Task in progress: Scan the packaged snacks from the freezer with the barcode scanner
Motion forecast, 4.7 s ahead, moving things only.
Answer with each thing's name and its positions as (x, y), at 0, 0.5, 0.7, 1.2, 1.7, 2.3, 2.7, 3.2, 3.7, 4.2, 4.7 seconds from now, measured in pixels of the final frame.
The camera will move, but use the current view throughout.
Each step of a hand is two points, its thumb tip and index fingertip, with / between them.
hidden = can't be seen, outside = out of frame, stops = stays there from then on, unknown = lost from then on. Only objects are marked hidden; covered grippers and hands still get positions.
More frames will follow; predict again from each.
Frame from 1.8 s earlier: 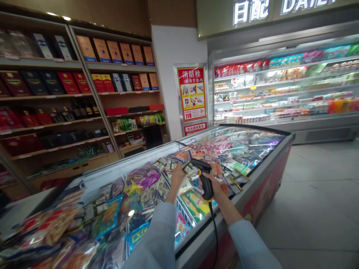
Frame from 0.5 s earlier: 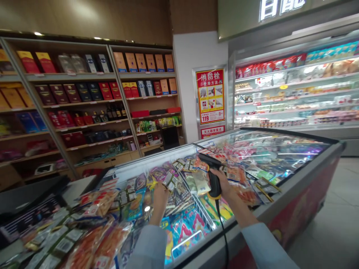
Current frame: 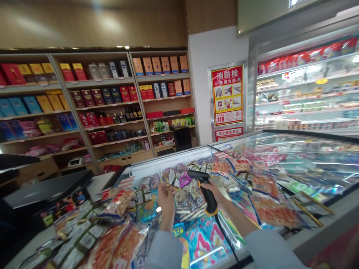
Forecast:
black and yellow barcode scanner: (206, 190) (208, 190) (208, 189) (208, 188) (203, 184) (151, 197) (150, 204) (147, 208) (146, 208) (146, 208) (171, 185)
small olive-edged snack packet: (170, 178) (173, 175) (173, 174) (173, 174) (152, 161) (92, 193) (87, 213) (91, 211) (91, 209) (90, 210) (95, 210)
left hand: (170, 186)/(167, 184) (170, 184)/(163, 183) (169, 184)/(163, 182) (169, 184)/(163, 180) (146, 173)/(135, 168) (75, 202)/(65, 198) (68, 220)/(65, 216) (72, 217)/(71, 214) (73, 216)/(71, 215) (74, 216)/(72, 216) (54, 205)/(47, 203)
right hand: (201, 184)/(200, 187) (203, 183)/(201, 188) (203, 183)/(202, 188) (204, 182)/(204, 189) (199, 180)/(198, 185) (148, 192)/(147, 197) (146, 198)/(144, 203) (143, 202)/(143, 209) (143, 202)/(143, 212) (143, 203)/(144, 211) (169, 180)/(165, 184)

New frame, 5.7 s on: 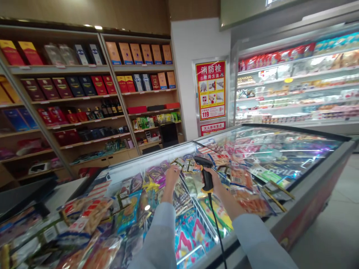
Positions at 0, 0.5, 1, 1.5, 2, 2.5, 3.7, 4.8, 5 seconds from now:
black and yellow barcode scanner: (206, 172) (206, 172) (204, 172) (203, 174) (203, 174) (204, 173) (203, 173) (126, 214) (127, 211)
small olive-edged snack packet: (178, 164) (187, 164) (185, 168) (177, 161) (181, 156) (182, 158) (165, 138) (23, 241) (34, 232)
left hand: (177, 170)/(179, 168) (191, 173)/(184, 162) (190, 173)/(184, 164) (174, 168)/(178, 165) (175, 166)/(179, 162) (174, 167)/(179, 162) (156, 152)/(162, 146) (56, 217)/(53, 221) (67, 208)/(63, 211)
right hand: (204, 167)/(202, 171) (203, 168)/(201, 172) (202, 168)/(201, 171) (199, 169)/(199, 171) (199, 169)/(199, 172) (200, 168)/(199, 169) (199, 169)/(199, 173) (119, 209)/(121, 214) (121, 205)/(125, 212)

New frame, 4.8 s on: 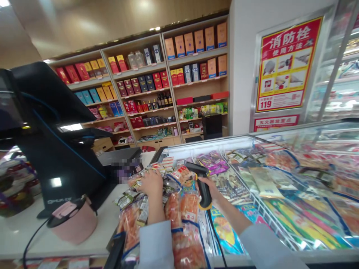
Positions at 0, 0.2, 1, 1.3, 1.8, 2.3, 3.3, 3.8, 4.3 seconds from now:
black and yellow barcode scanner: (202, 183) (202, 181) (203, 181) (209, 174) (260, 163) (264, 166) (261, 167) stops
small olive-edged snack packet: (142, 178) (146, 175) (149, 172) (146, 172) hidden hidden hidden hidden hidden
small olive-edged snack packet: (236, 157) (236, 157) (236, 157) (236, 157) (237, 156) (239, 156) (226, 150) (226, 147) (226, 142)
left hand: (156, 170)/(152, 172) (160, 166)/(156, 168) (164, 162)/(158, 164) (164, 159)/(157, 162) (206, 149)/(199, 144) (242, 161)/(227, 150) (222, 147)/(221, 145) (223, 140)/(220, 137) (222, 132)/(218, 132)
right hand: (197, 177)/(197, 182) (198, 175)/(199, 181) (200, 175)/(200, 179) (206, 170)/(205, 175) (256, 158)/(256, 162) (256, 161)/(258, 167) (254, 161)/(255, 164) (251, 163)/(254, 167) (253, 163)/(255, 167)

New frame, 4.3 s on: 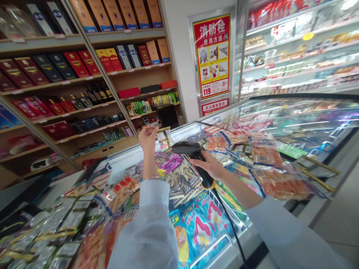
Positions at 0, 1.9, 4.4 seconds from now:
black and yellow barcode scanner: (196, 160) (115, 235) (299, 173)
small olive-edged snack packet: (163, 139) outside hidden
large clear pack of orange snacks: (283, 184) (283, 184) (257, 179)
left hand: (158, 127)/(155, 127) (43, 230)/(50, 225) (249, 190)/(231, 168)
right hand: (188, 161)/(193, 162) (101, 234)/(115, 222) (287, 167)/(284, 176)

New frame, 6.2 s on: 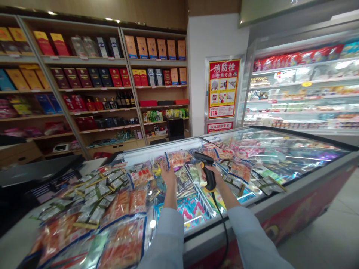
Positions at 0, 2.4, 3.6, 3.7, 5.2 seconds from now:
black and yellow barcode scanner: (208, 170) (147, 182) (239, 175) (239, 175) (210, 156)
large clear pack of orange snacks: (174, 161) (106, 178) stops
left hand: (173, 165)/(164, 158) (80, 181)/(78, 179) (206, 159)/(203, 150) (207, 161)/(204, 151) unknown
right hand: (207, 167)/(204, 169) (145, 176)/(144, 185) (237, 171)/(234, 172) (237, 171)/(234, 171) (207, 152)/(206, 156)

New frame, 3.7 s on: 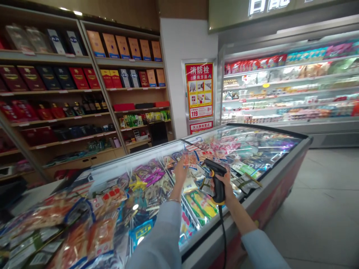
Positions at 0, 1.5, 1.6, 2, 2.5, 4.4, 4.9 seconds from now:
black and yellow barcode scanner: (218, 179) (188, 162) (187, 162) (187, 163) (153, 166) (217, 165) (241, 178)
small clear pack of orange snacks: (190, 159) hidden hidden (157, 148) (65, 130) outside outside
right hand: (216, 174)/(213, 175) (184, 158)/(184, 162) (184, 159)/(184, 163) (184, 159)/(182, 161) (151, 164)/(146, 163) (216, 162)/(210, 162) (241, 175)/(236, 175)

